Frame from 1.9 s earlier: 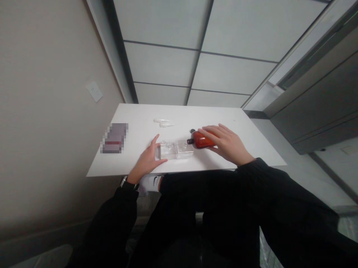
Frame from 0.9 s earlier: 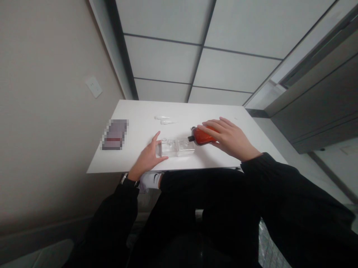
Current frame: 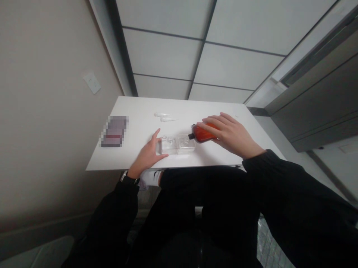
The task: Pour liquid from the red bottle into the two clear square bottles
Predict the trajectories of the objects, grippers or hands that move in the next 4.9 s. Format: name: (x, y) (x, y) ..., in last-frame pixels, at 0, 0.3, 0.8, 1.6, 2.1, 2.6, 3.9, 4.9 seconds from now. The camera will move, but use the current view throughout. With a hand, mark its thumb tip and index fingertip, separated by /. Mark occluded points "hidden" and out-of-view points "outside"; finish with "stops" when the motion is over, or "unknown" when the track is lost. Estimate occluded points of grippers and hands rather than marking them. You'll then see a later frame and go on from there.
red bottle: (205, 132) (205, 132) (203, 131) (200, 130) (207, 131) (208, 148) (191, 144) (185, 144)
clear square bottle: (168, 146) (168, 146) (168, 146) (168, 146) (168, 145) (170, 155) (173, 158) (173, 158)
left hand: (167, 155)/(159, 129) (167, 155)/(159, 129) (167, 155)/(159, 129) (166, 155)/(159, 129) (166, 156)/(159, 129) (169, 166)/(165, 148) (172, 170)/(168, 150) (172, 169)/(169, 150)
right hand: (213, 132)/(198, 124) (212, 132)/(197, 124) (209, 129)/(194, 125) (207, 127)/(190, 126) (206, 140)/(204, 121) (206, 159)/(208, 137) (196, 148)/(181, 139) (192, 143)/(175, 142)

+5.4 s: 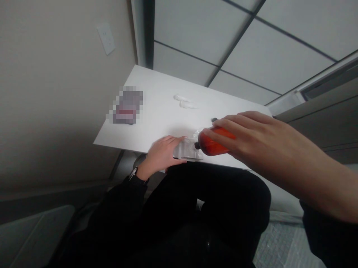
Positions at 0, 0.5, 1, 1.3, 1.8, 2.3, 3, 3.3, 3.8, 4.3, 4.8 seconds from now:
red bottle: (216, 140) (209, 141) (216, 141) (219, 141) (239, 143) (242, 136) (235, 139) (231, 133) (225, 119) stops
clear square bottle: (190, 150) (190, 149) (190, 149) (189, 150) (187, 148) (180, 136) (198, 134) (197, 128) (194, 115) (188, 115) (188, 115)
clear square bottle: (197, 135) (197, 135) (197, 135) (197, 135) (197, 135) (197, 135) (203, 136) (203, 131) (204, 119) stops
black bottle cap: (214, 120) (214, 120) (214, 120) (214, 120) (214, 120) (214, 120) (214, 120) (214, 120) (224, 114) (237, 107) (253, 97)
left hand: (186, 161)/(187, 139) (187, 161)/(186, 138) (186, 160)/(186, 138) (185, 161)/(185, 139) (183, 159)/(183, 138) (179, 146)/(179, 122) (204, 146)/(210, 115) (202, 140)/(209, 109) (199, 125)/(208, 95) (174, 92)/(182, 83) (178, 95)/(179, 91)
right hand: (225, 140)/(207, 138) (207, 144)/(203, 144) unknown

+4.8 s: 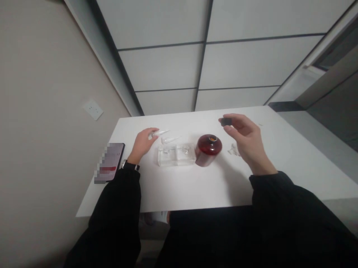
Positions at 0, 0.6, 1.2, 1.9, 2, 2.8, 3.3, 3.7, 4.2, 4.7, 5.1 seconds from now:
red bottle: (208, 150) (208, 150) (208, 150) (208, 150) (208, 150) (208, 150) (208, 150) (208, 150) (207, 149) (204, 142) (206, 140)
black bottle cap: (226, 121) (212, 139) (213, 138) (214, 139) (214, 139) (213, 139) (213, 139) (212, 139) (212, 137) (207, 130) (210, 129)
white pump dispenser top: (157, 134) (147, 124) (162, 144) (166, 148) (166, 148) (169, 150) (169, 150) (168, 148) (167, 146) stops
white pump dispenser top: (167, 140) (167, 140) (167, 140) (167, 140) (167, 140) (157, 124) (174, 135) (189, 145) (184, 145) (188, 145) (190, 143)
left hand: (158, 136)/(159, 131) (147, 126)/(146, 121) (159, 146)/(170, 135) (172, 156)/(165, 145) (167, 152)/(164, 139) (160, 129)/(158, 123) unknown
right hand: (221, 128)/(223, 119) (211, 142)/(211, 137) (208, 142)/(211, 134) (209, 144)/(210, 135) (209, 144)/(210, 135) (209, 142)/(208, 139) (210, 142)/(209, 140) (211, 142)/(209, 139) (223, 137)/(206, 135) (200, 155)/(205, 131) (200, 157)/(213, 126)

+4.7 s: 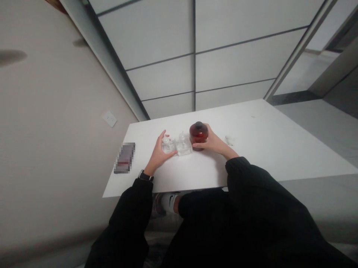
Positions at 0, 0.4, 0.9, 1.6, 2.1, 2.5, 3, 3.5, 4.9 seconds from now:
left hand: (178, 152)/(165, 131) (174, 148)/(164, 128) (176, 146)/(166, 129) (178, 147)/(171, 132) (177, 149)/(177, 135) (177, 148)/(177, 136) (179, 144)/(178, 134) (179, 145)/(176, 131) (179, 152)/(179, 136)
right hand: (193, 146)/(197, 126) (194, 148)/(204, 122) (194, 147)/(207, 119) (194, 147)/(208, 119) (194, 148)/(205, 120) (193, 147)/(204, 120) (194, 145)/(202, 122) (193, 145)/(201, 122) (196, 150)/(196, 133)

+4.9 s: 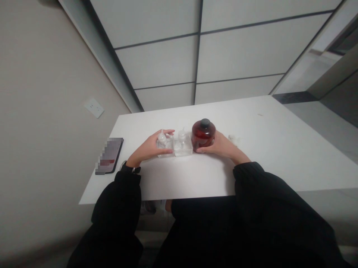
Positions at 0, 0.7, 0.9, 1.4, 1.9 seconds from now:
white pump dispenser top: (162, 138) (152, 127) (152, 126) (149, 124) (153, 125)
left hand: (174, 153)/(175, 133) (155, 133)/(155, 125) (153, 131)/(154, 123) (149, 128)/(144, 111) (152, 129)/(147, 113)

